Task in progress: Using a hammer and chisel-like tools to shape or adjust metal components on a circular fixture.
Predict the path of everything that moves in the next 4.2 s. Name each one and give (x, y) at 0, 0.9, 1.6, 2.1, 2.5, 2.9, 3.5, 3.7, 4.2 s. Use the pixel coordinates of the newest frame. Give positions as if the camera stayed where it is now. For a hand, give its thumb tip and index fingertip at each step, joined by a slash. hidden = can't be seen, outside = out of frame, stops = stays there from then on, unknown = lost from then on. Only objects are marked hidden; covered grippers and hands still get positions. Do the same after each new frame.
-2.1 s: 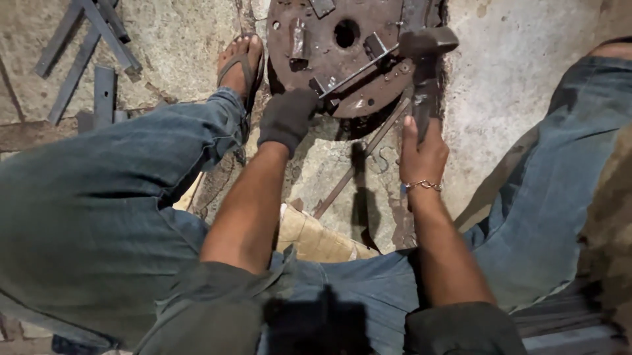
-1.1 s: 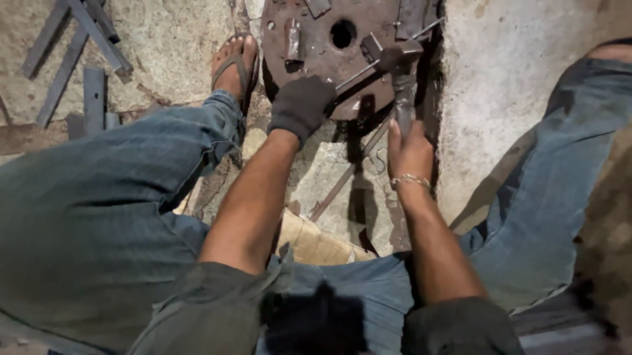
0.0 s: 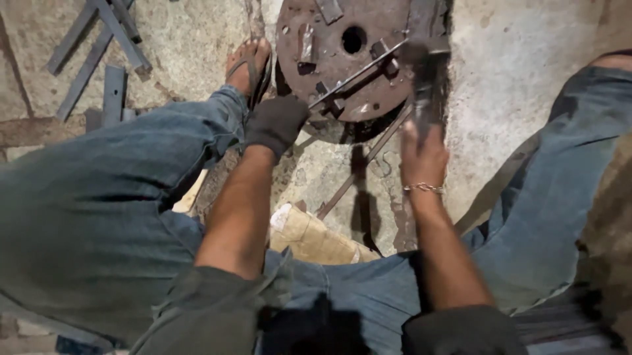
metal-handled hammer: (425, 91) (390, 93) (372, 107) (400, 98) (372, 109) (377, 102) (388, 103) (412, 96) (415, 97)
flat gray steel bar: (351, 78) (365, 71) (382, 56) (376, 61) (362, 76) (342, 84) (347, 90) (345, 87) (344, 78)
left hand: (299, 115)/(297, 118) (319, 106)/(319, 106) (332, 92)/(332, 93) (332, 94)/(331, 95) (309, 108)/(318, 87) (297, 116)/(305, 98) (297, 117)/(306, 102) (297, 117)/(306, 101) (300, 109)/(302, 102)
right hand: (408, 124)/(420, 129) (389, 121)/(403, 120) (369, 138)/(386, 135) (387, 132)/(402, 132) (371, 139)/(389, 141) (378, 131)/(393, 130) (385, 136)/(401, 140) (394, 134)/(408, 136) (396, 136)/(409, 142)

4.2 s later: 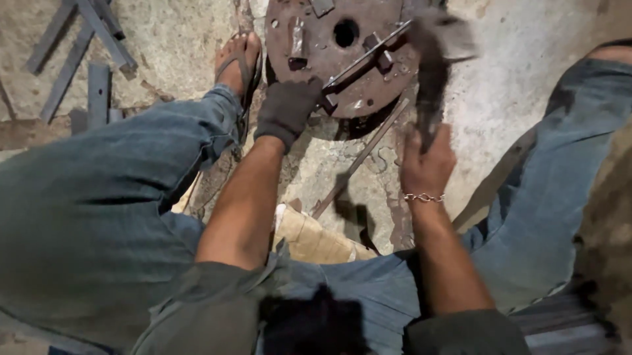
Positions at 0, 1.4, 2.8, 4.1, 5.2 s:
metal-handled hammer: (432, 84) (426, 85) (450, 87) outside outside
flat gray steel bar: (357, 62) (356, 72) (347, 79) (444, 112) (557, 141)
rusty square rod: (360, 158) (360, 158) (360, 158) (360, 158) (400, 156)
left hand: (311, 94)/(313, 87) (297, 107)/(297, 106) (303, 105)/(302, 103) (409, 140)/(406, 163) (396, 162)/(385, 153)
right hand: (410, 124)/(423, 131) (405, 114)/(421, 115) (406, 118)/(423, 112) (455, 113)/(436, 104) (542, 161)/(527, 157)

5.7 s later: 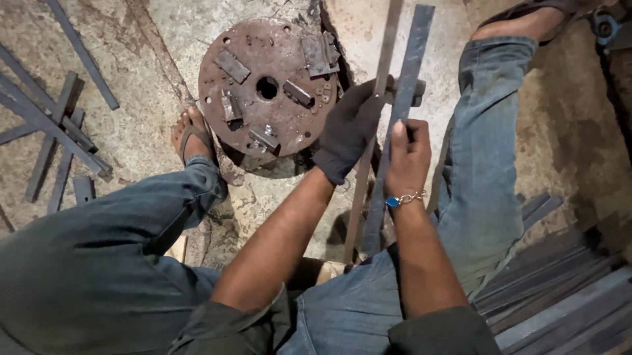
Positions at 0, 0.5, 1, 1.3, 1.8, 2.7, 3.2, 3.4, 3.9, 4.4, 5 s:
flat gray steel bar: (399, 126) (400, 120) (406, 116) (409, 115) (410, 116) (417, 116) (407, 122) (404, 117) (395, 114) (397, 114) (400, 113)
rusty square rod: (373, 123) (384, 130) (389, 126) (393, 125) (397, 126) (384, 133) (380, 131) (375, 126) (377, 127) (379, 127) (382, 128)
left hand: (380, 102)/(381, 85) (385, 100)/(389, 86) (395, 103)/(405, 87) (396, 105)/(397, 90) (394, 101)/(396, 87) (384, 103)/(387, 90) (383, 94)/(386, 85) (378, 92)/(384, 83) (381, 100)/(378, 84) (383, 92)/(390, 87) (384, 101)/(386, 94)
right hand: (397, 124)/(396, 130) (397, 127)/(397, 129) (404, 127)/(404, 130) (407, 126)/(406, 130) (408, 124)/(409, 127) (416, 128)/(413, 112) (408, 129)/(406, 124) (401, 123)/(402, 120) (392, 128)/(396, 120) (395, 123)/(399, 116) (398, 123)/(401, 115)

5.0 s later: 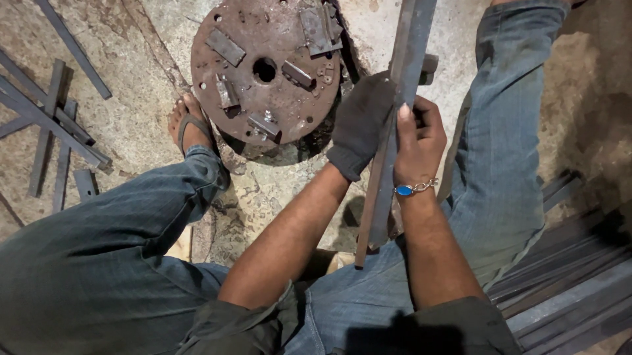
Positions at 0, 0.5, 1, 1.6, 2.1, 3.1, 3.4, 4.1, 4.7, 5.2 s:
flat gray steel bar: (406, 99) (406, 101) (412, 105) (403, 102) (397, 108) (401, 110) (398, 107) (394, 109) stops
rusty square rod: (387, 116) (390, 117) (378, 121) (384, 122) (372, 130) (360, 126) (365, 127) (366, 132) stops
left hand: (389, 86)/(391, 78) (389, 85)/(392, 76) (381, 84)/(381, 78) (392, 93)/(392, 75) (391, 93)/(390, 80) (372, 104)/(374, 77) (382, 92)/(381, 77) (387, 92)/(387, 76) (388, 93)/(387, 80) (383, 93)/(383, 84)
right hand: (403, 109)/(406, 101) (404, 108)/(408, 101) (405, 109)/(396, 107) (397, 113)/(401, 103) (394, 118)/(399, 104) (390, 116)/(401, 93) (393, 112)/(394, 97) (394, 118)/(401, 101) (391, 114)/(398, 96) (388, 114)/(393, 97)

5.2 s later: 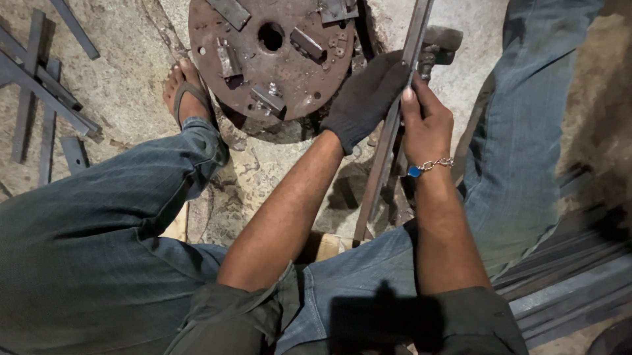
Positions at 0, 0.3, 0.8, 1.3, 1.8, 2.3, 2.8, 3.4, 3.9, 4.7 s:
metal-handled hammer: (429, 61) (429, 61) (429, 61) (429, 61) (429, 61) (443, 89) (447, 77) (448, 77) (507, 69) (512, 92)
flat gray steel bar: (408, 87) (406, 89) (431, 104) (403, 94) (402, 82) (392, 69) (397, 89) (389, 108) (429, 63) (415, 73)
rusty square rod: (393, 108) (390, 109) (383, 117) (358, 157) (378, 163) stops
left hand: (406, 67)/(404, 58) (405, 71)/(403, 62) (368, 112)/(360, 107) (347, 156)/(337, 152) (363, 134)/(374, 156) (368, 128)/(360, 137) (371, 150)/(362, 157) (369, 171)/(354, 186) (421, 111)/(409, 139) (395, 134)/(397, 129)
right hand: (406, 93)/(414, 74) (405, 94)/(412, 77) (428, 99)/(440, 82) (401, 102)/(409, 88) (404, 100)/(417, 79) (417, 114)/(435, 115) (408, 108)/(415, 120) (413, 104)/(419, 119) (426, 81)/(461, 62) (433, 89)/(443, 76)

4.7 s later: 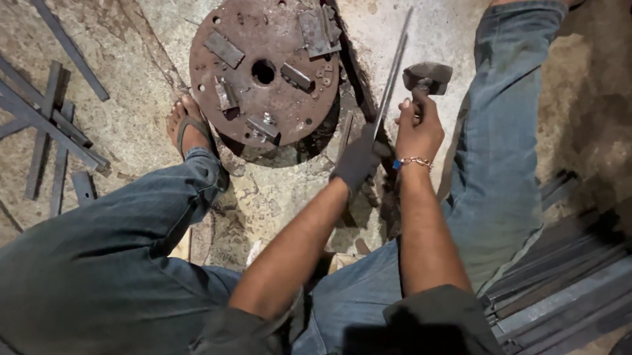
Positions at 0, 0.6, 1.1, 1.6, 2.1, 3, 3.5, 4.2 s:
metal-handled hammer: (421, 101) (418, 103) (432, 80) (419, 86) (434, 82) (410, 95) (426, 104) (426, 102)
flat gray steel bar: (389, 91) (399, 79) (380, 86) (379, 109) (385, 95) (376, 124) (391, 89) (410, 77)
left hand: (377, 146)/(379, 142) (396, 107)/(411, 119) (357, 141)/(364, 168) (354, 156)/(359, 180) (362, 144)/(360, 163) (360, 173)/(358, 192) (368, 136)/(376, 153) (405, 97)/(430, 117)
right hand: (405, 104)/(413, 92) (404, 134)/(419, 133) (414, 111)/(414, 124) (403, 112)/(410, 123) (411, 110)/(415, 119) (396, 116)/(404, 130) (411, 120)/(417, 137) (410, 117)/(401, 136)

